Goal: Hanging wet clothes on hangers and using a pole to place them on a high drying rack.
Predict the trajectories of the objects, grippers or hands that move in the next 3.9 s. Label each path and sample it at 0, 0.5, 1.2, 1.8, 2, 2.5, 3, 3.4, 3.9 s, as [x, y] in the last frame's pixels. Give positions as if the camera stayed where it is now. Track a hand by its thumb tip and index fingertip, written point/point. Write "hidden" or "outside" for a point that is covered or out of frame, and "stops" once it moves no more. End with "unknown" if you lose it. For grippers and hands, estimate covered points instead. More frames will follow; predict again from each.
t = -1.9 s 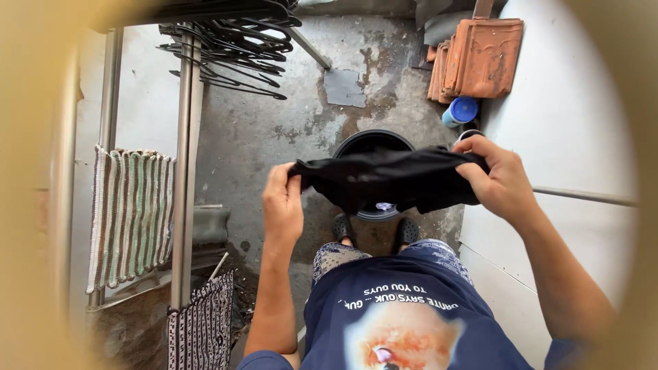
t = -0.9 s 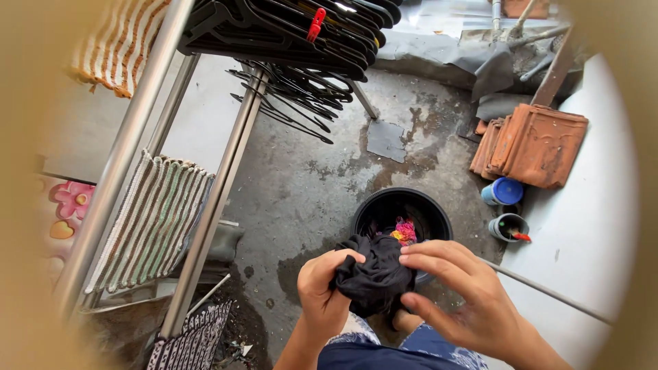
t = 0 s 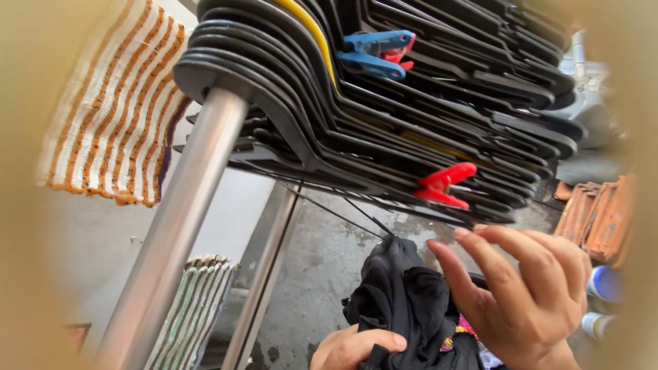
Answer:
black T-shirt: [406, 308] [378, 288] [377, 292] [396, 323] [405, 326] outside outside outside outside
black plastic hanger: [314, 173] [307, 171] [321, 213] [300, 230] [314, 240] [490, 339] outside outside outside
left hand: [391, 359]/[389, 339] [359, 322]/[358, 305] [370, 296]/[367, 280] [390, 322]/[382, 309] [389, 326]/[380, 312] outside outside outside outside
right hand: [444, 243]/[465, 234] [436, 241]/[452, 227] [450, 280]/[460, 271] [457, 322]/[429, 275] [470, 326]/[443, 284] outside outside outside outside

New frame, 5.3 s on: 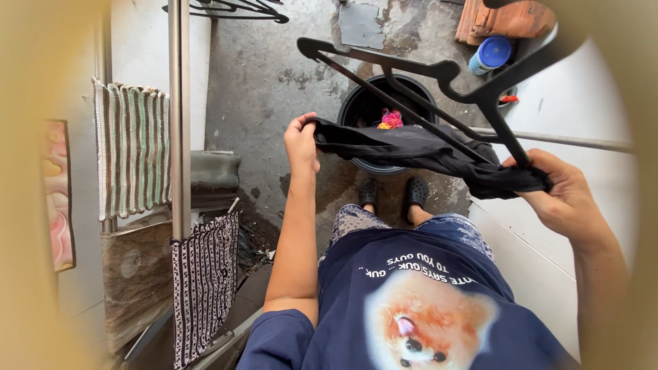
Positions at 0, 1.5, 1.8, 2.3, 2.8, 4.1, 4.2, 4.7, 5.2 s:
black T-shirt: [416, 152] [389, 180] [397, 184] [407, 164] [363, 161] [362, 174] [355, 176] [351, 178] [353, 168]
black plastic hanger: [447, 108] [394, 170] [406, 177] [412, 135] [388, 121] [392, 157] [388, 156] [363, 157] [323, 152]
left hand: [313, 120]/[314, 114] [339, 152]/[336, 138] [353, 194]/[358, 135] [349, 150]/[333, 144] [328, 146]/[313, 140] [341, 177]/[326, 170] [340, 176]/[325, 170] [316, 175]/[301, 171] [289, 164]/[259, 170]
right hand: [512, 186]/[506, 170] [486, 220]/[468, 196] [508, 213]/[486, 190] [523, 158]/[516, 135] [441, 180]/[428, 164] [380, 157]/[389, 143] [367, 173]/[376, 154] [400, 157]/[392, 153] [429, 146]/[424, 145]

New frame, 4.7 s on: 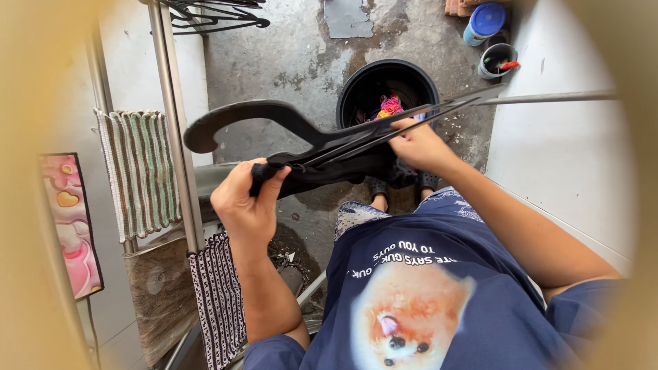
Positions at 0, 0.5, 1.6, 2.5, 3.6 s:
black T-shirt: [334, 166] [333, 157] [336, 152] [346, 136] [332, 144]
black plastic hanger: [331, 142] [297, 144] [290, 155] [303, 143] [312, 125]
left hand: [287, 166]/[272, 164] [263, 160]/[240, 171] [253, 170]/[229, 171] [266, 158]/[222, 180] [278, 145]/[245, 160]
right hand: [388, 141]/[380, 138] [411, 124]/[406, 123] [423, 101]/[414, 103] [424, 119]/[414, 82] [403, 101]/[393, 89]

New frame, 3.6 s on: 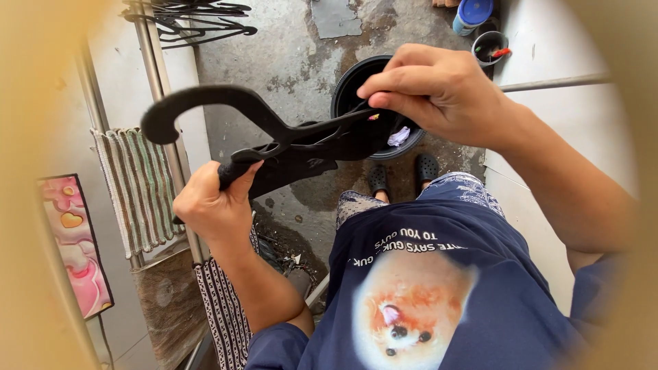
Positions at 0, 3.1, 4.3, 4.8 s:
black T-shirt: [314, 152] hidden [330, 125] [330, 126]
black plastic hanger: [293, 136] hidden [292, 93] [323, 108]
left hand: [263, 158]/[234, 175] [260, 129]/[250, 95] [239, 122]/[226, 137] [279, 120]/[259, 129]

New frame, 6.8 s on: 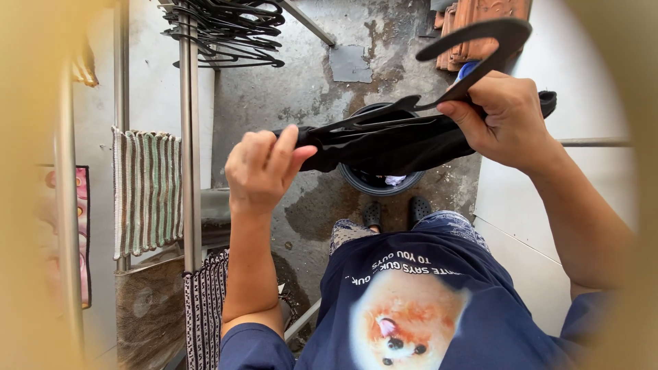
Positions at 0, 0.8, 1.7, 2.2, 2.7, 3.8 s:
black T-shirt: [401, 146] [417, 138] [406, 91] [425, 71] [450, 72] [157, 52]
black plastic hanger: [432, 109] [431, 120] [381, 55] [418, 46] [454, 53] outside
metal pole with black hook tip: [581, 142] [581, 142] [581, 142] [581, 142] [542, 117] [259, 53]
left hand: [315, 142]/[290, 132] [354, 147]/[344, 146] [348, 121]/[339, 125] [359, 128]/[347, 131] [380, 125]/[369, 128] outside/[23, 88]
right hand: [442, 104]/[456, 104] [441, 115]/[451, 105] [446, 164]/[457, 158] [460, 146]/[491, 141] [454, 135]/[459, 129] [325, 135]/[331, 124]

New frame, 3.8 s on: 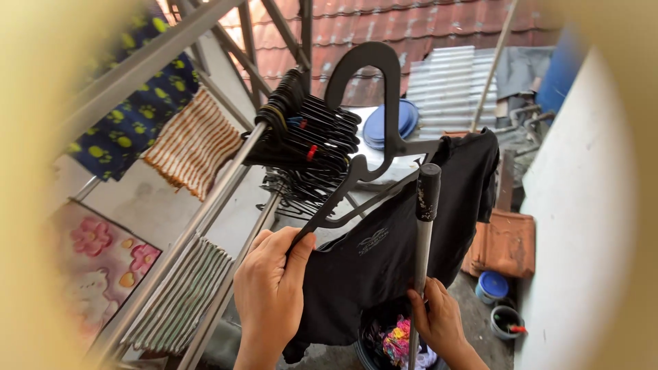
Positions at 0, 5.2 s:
black T-shirt: [386, 252] outside
metal pole with black hook tip: [423, 257] outside
left hand: [312, 233]/[308, 244] [150, 188]/[186, 195]

